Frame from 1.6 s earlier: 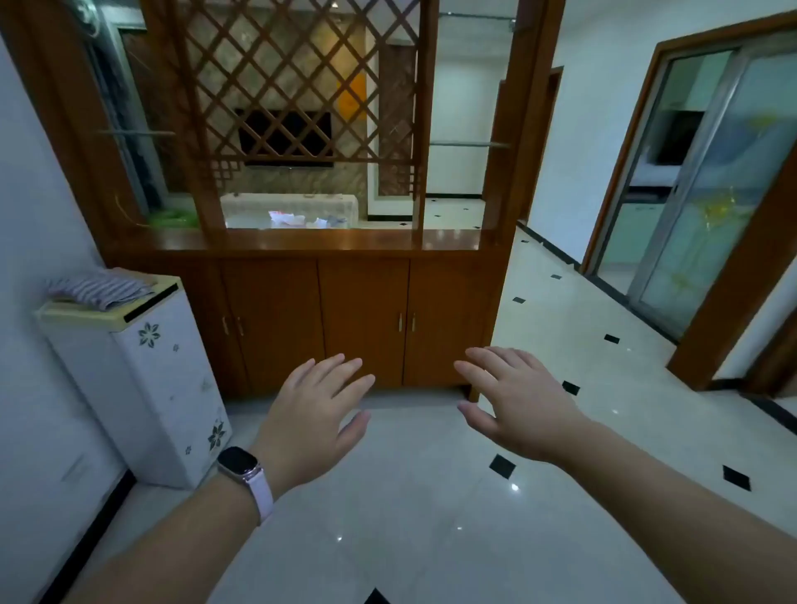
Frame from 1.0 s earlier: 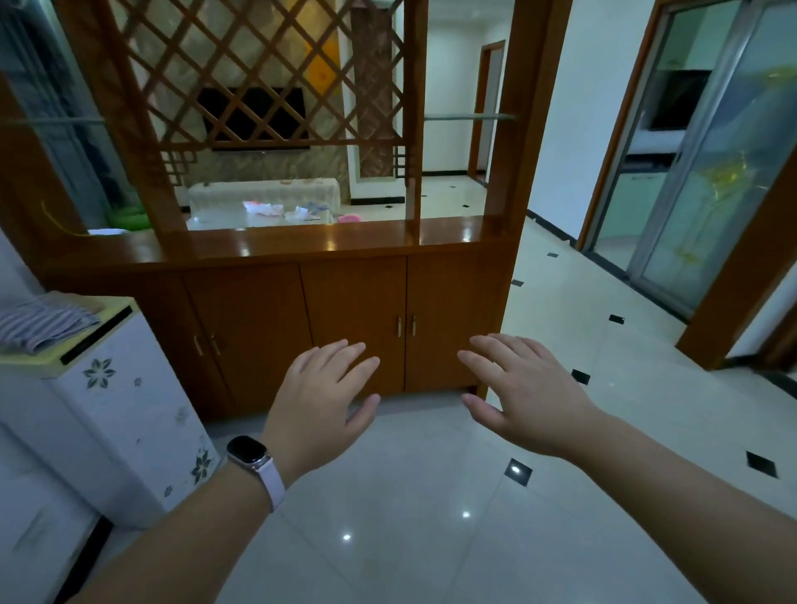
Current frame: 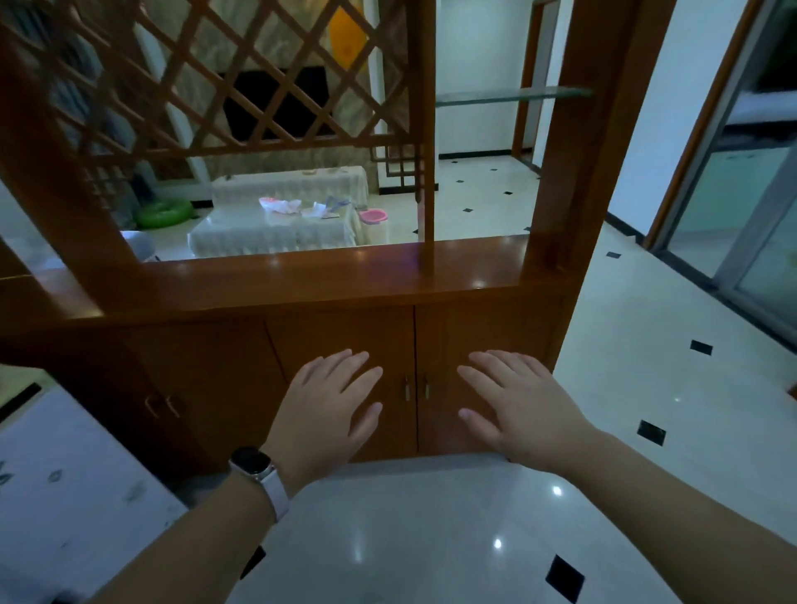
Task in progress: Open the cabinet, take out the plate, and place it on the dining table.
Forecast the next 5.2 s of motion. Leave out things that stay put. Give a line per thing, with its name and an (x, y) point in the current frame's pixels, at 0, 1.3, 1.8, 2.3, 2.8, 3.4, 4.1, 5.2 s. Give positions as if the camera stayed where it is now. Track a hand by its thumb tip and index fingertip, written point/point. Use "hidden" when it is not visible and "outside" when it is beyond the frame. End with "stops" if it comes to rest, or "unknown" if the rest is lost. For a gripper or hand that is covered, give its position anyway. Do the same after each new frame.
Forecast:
wooden cabinet door: (354, 374) (354, 374) (354, 374) (350, 385) (339, 385) (317, 396) (287, 423) (301, 422)
wooden cabinet door: (479, 364) (479, 364) (479, 364) (496, 368) (502, 372) (518, 384) (528, 395) (561, 410)
left hand: (377, 405)/(376, 375) (400, 359)/(401, 356) (409, 383)/(403, 383) (409, 383)/(410, 384) (407, 408)/(407, 405) (395, 454)/(392, 447) (377, 466)/(365, 469) (322, 440)/(316, 406)
right hand: (462, 408)/(464, 376) (420, 355)/(425, 350) (427, 379)/(432, 380) (428, 381)/(426, 383) (437, 401)/(434, 404) (459, 438)/(460, 436) (469, 448)/(481, 455) (594, 419)/(602, 395)

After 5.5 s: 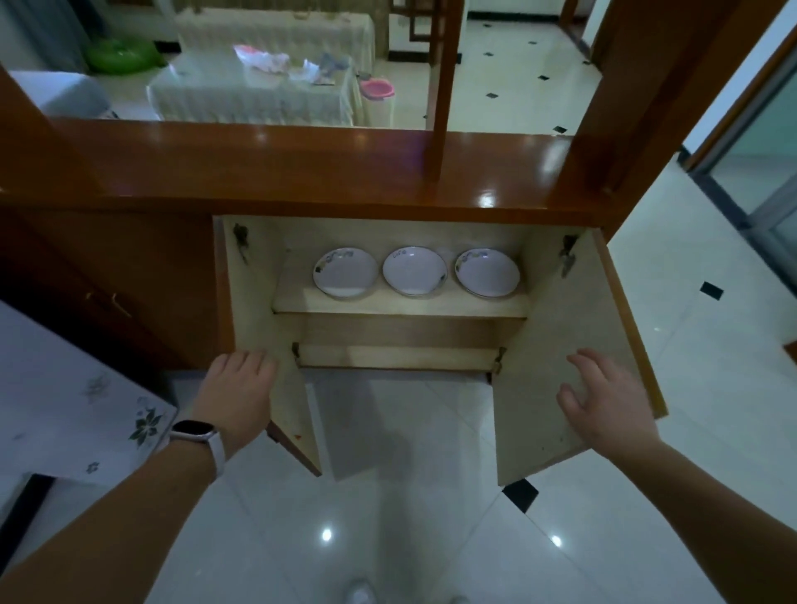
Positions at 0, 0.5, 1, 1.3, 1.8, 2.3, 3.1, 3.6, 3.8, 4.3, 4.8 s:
wooden cabinet door: (261, 336) (247, 340) (208, 358) (187, 375) stops
white plate with cartoon print: (345, 273) (345, 273) (345, 273) (345, 273) (345, 273) (345, 273) (346, 272) (345, 276) (348, 278) (386, 290) (452, 285)
left hand: (243, 404)/(263, 376) (215, 406)/(208, 387) (224, 375)/(217, 355) (287, 325)/(277, 316) (329, 292)/(320, 287) (330, 304)/(325, 297) (325, 283)/(320, 284) (317, 286)/(318, 281) (320, 284)/(320, 276) (354, 296)/(354, 284) (413, 292)/(419, 269)
right hand: (565, 394)/(574, 363) (414, 381)/(424, 356) (370, 344)/(375, 326) (382, 306)/(384, 293) (390, 277)/(389, 271) (375, 301)/(379, 292) (366, 288)/(368, 293) (367, 293)/(360, 287) (372, 293)/(367, 282) (417, 304)/(411, 297) (492, 304)/(486, 289)

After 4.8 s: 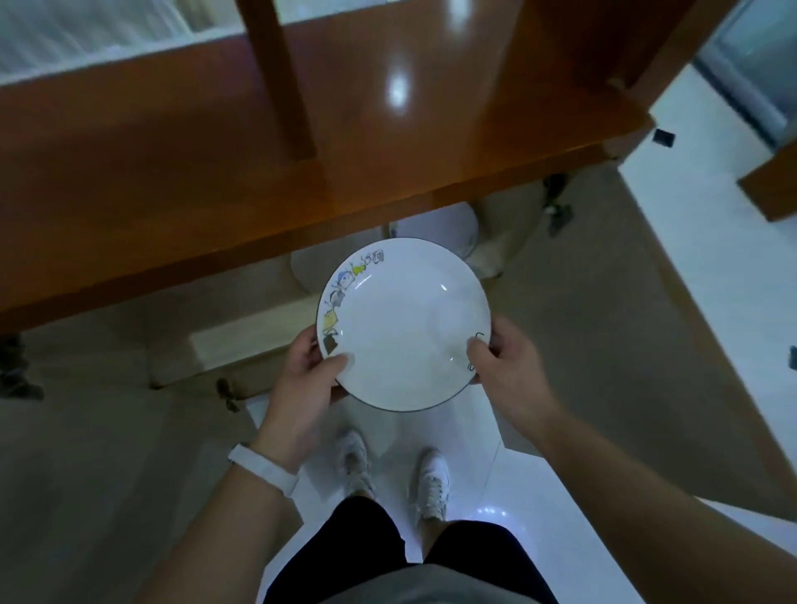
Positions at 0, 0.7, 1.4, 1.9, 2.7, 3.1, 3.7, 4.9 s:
white plate with cartoon print: (403, 324) (598, 351) outside hidden hidden hidden hidden hidden
left hand: (346, 358)/(342, 320) (477, 334)/(511, 288) outside unknown
right hand: (475, 344)/(459, 323) (665, 437)/(688, 388) outside unknown

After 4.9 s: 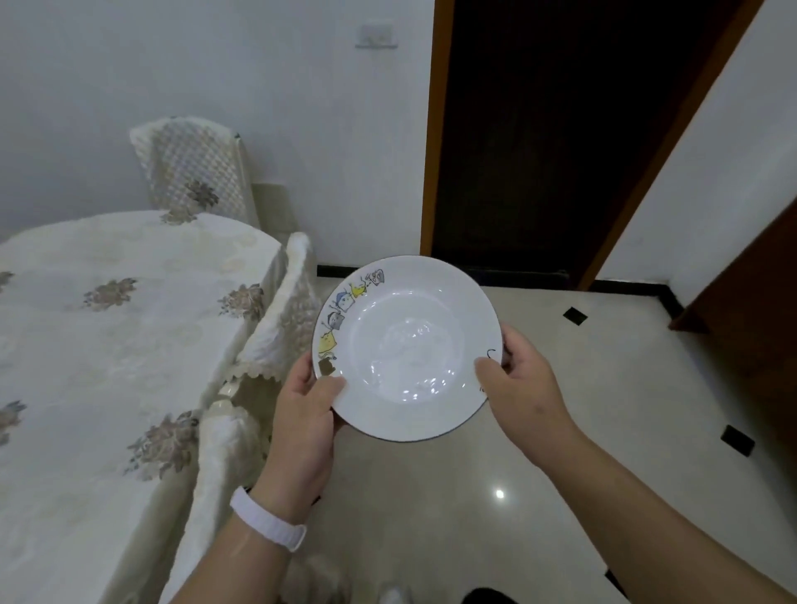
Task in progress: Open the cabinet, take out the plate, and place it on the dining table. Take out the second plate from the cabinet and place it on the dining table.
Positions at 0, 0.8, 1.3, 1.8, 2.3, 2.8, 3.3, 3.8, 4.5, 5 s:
white plate with cartoon print: (407, 347) (371, 229) (271, 244) (199, 248) (167, 280) (184, 312) (195, 319) (184, 318) stops
left hand: (345, 386)/(342, 342) (339, 238)/(329, 210) (246, 252)/(229, 229) (170, 265)/(148, 242) (138, 295)/(112, 273) (165, 324)/(142, 311) (180, 327)/(158, 316) (153, 322)/(144, 320) (170, 336)/(147, 353) outside
right hand: (480, 364)/(461, 329) (418, 211)/(407, 177) (322, 210)/(300, 195) (232, 211)/(211, 201) (197, 245)/(176, 238) (202, 274)/(186, 273) (209, 281)/(194, 277) (203, 262)/(198, 265) (162, 289)/(136, 299) (243, 521)/(198, 573)

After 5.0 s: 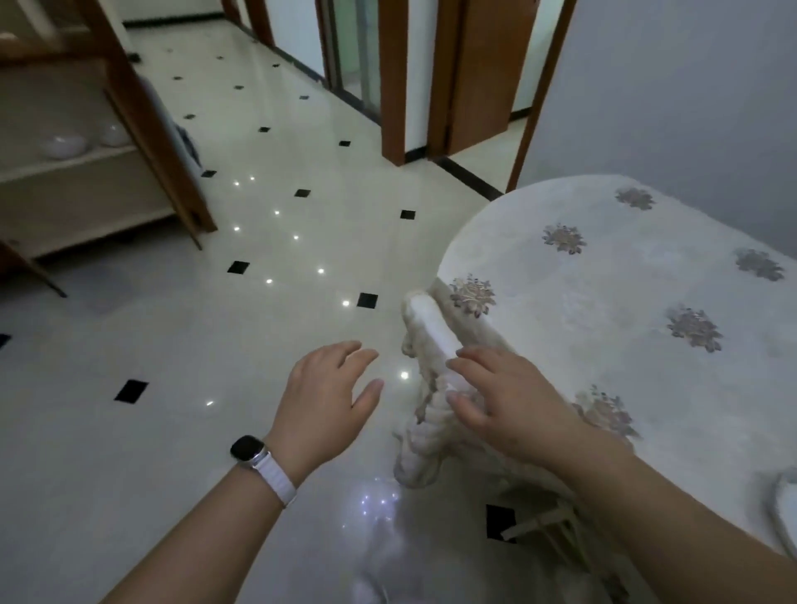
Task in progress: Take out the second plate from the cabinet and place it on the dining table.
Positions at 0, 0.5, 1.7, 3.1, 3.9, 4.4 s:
left hand: (375, 381)/(369, 361) (136, 359)/(139, 345) (63, 185)/(61, 180) outside outside outside
right hand: (448, 391)/(443, 356) (244, 329)/(249, 309) (105, 175)/(103, 169) outside outside outside

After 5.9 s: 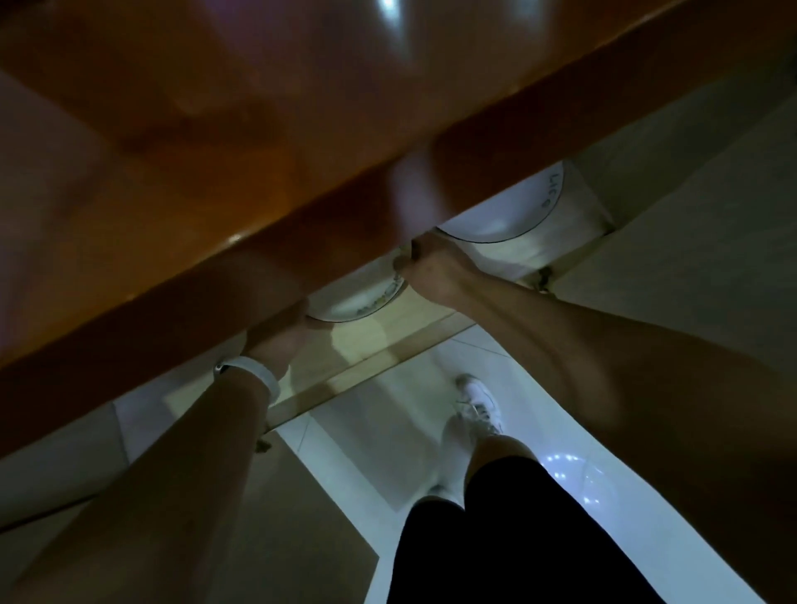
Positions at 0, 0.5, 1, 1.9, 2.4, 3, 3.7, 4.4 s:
white plate with cartoon print: (355, 284) (354, 278) (375, 324) hidden hidden hidden hidden hidden
right hand: (399, 259)/(411, 265) (412, 265)/(408, 262) (453, 342)/(458, 330) unknown

